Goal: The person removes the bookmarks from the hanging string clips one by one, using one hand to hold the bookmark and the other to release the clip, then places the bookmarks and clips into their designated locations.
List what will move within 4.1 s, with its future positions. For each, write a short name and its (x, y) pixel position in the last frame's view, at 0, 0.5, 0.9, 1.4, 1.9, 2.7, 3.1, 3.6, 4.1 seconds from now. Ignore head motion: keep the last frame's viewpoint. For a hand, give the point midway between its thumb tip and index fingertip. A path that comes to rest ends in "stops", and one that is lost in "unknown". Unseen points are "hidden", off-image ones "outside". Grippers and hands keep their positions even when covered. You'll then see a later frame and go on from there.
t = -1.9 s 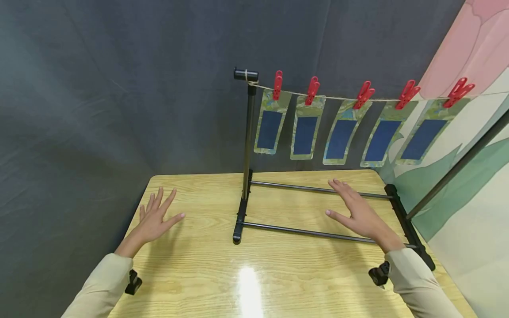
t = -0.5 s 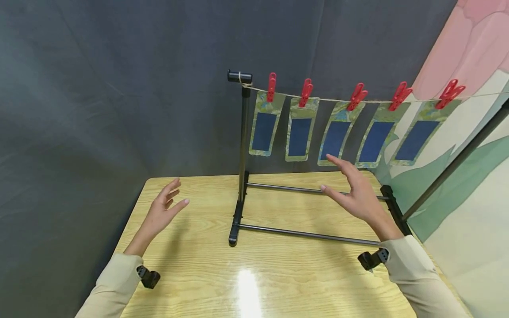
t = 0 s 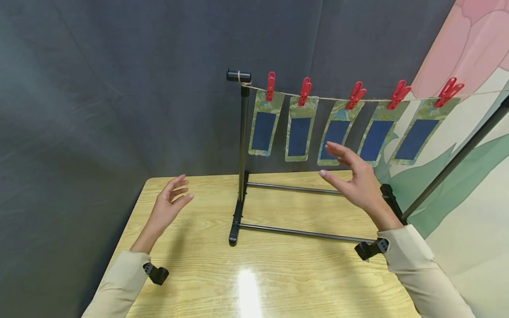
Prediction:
left hand: (194, 185) (199, 181) (203, 175) (213, 172) (219, 168) (231, 164) (237, 163) (241, 158) (244, 157)
right hand: (330, 159) (328, 145) (324, 134) (318, 125) (312, 113) (301, 100) (294, 96) (288, 89) (287, 82)

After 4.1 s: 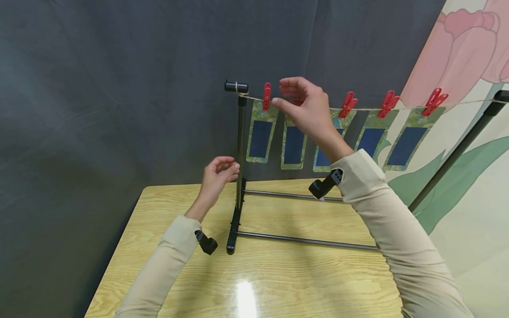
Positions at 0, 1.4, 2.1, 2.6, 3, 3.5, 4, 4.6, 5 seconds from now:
blue bookmark with green patterned border: (262, 133) (262, 133) (260, 135) (258, 135) (258, 135) (256, 134) (256, 135) (254, 136) (252, 138)
left hand: (242, 163) (248, 156) (251, 155) (250, 157) (251, 158) (249, 157) (248, 158) (246, 160) (245, 161)
right hand: (282, 92) (273, 86) (270, 88) (272, 87) (272, 88) (271, 88) (273, 87) (274, 82) (274, 83)

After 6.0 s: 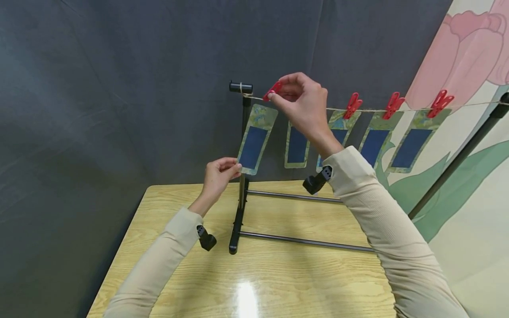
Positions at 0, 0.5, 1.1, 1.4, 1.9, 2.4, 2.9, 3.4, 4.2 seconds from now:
blue bookmark with green patterned border: (255, 140) (253, 141) (250, 144) (249, 145) (246, 147) (242, 148) (240, 150) (237, 152) (233, 154)
red plastic clothespin: (272, 92) (272, 93) (273, 98) (272, 100) (272, 107) (273, 112) (274, 118) (272, 124) (273, 134)
left hand: (246, 164) (245, 165) (242, 167) (240, 168) (238, 170) (234, 172) (232, 174) (229, 177) (226, 179)
right hand: (281, 88) (280, 92) (282, 94) (285, 99) (287, 109) (287, 114) (289, 121) (288, 126) (288, 138)

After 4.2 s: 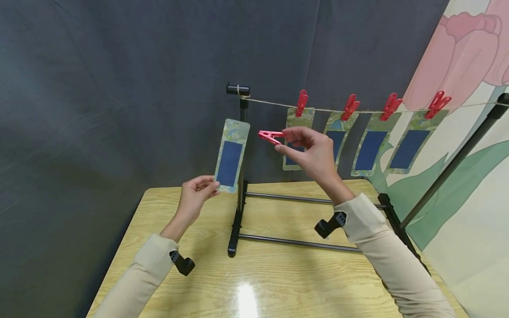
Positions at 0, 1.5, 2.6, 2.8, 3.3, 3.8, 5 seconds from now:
blue bookmark with green patterned border: (231, 156) (212, 172) (208, 184) (206, 185) (202, 192) (199, 198) (193, 207)
red plastic clothespin: (270, 136) (272, 162) (274, 182) (273, 184) (273, 192) (271, 202) (271, 219)
left hand: (224, 182) (208, 196) (202, 206) (200, 207) (197, 214) (194, 219) (191, 227)
right hand: (286, 140) (288, 165) (288, 184) (287, 188) (287, 195) (285, 205) (284, 222)

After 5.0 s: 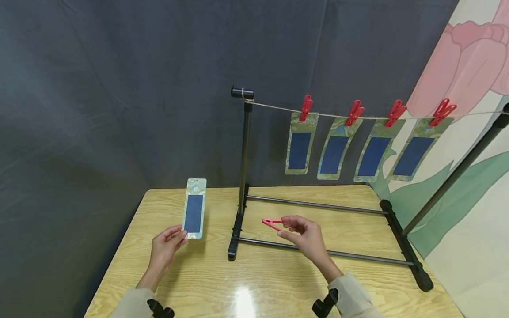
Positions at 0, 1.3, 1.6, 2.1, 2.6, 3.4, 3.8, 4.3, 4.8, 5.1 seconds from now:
blue bookmark with green patterned border: (194, 208) (192, 221) (191, 224) (190, 229) (186, 232) (186, 235) (186, 236) stops
red plastic clothespin: (272, 223) (267, 241) (265, 243) (265, 248) (264, 252) (264, 256) (265, 259) stops
left hand: (192, 229) (188, 240) (187, 242) (186, 247) (183, 251) (183, 254) stops
right hand: (285, 226) (281, 242) (279, 246) (277, 250) (277, 254) (276, 258) (277, 260) stops

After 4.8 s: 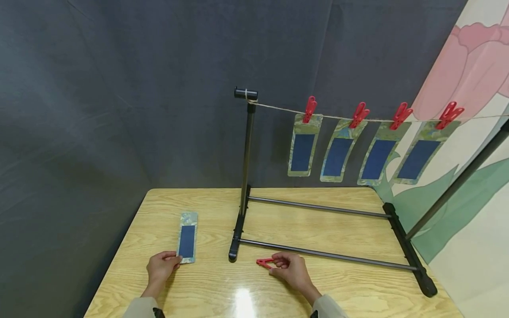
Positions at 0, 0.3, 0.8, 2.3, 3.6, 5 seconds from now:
left hand: (184, 257) (184, 257) (183, 258) (189, 243) (204, 228) (219, 214)
right hand: (276, 264) (276, 265) (276, 266) (279, 248) (282, 226) (292, 196)

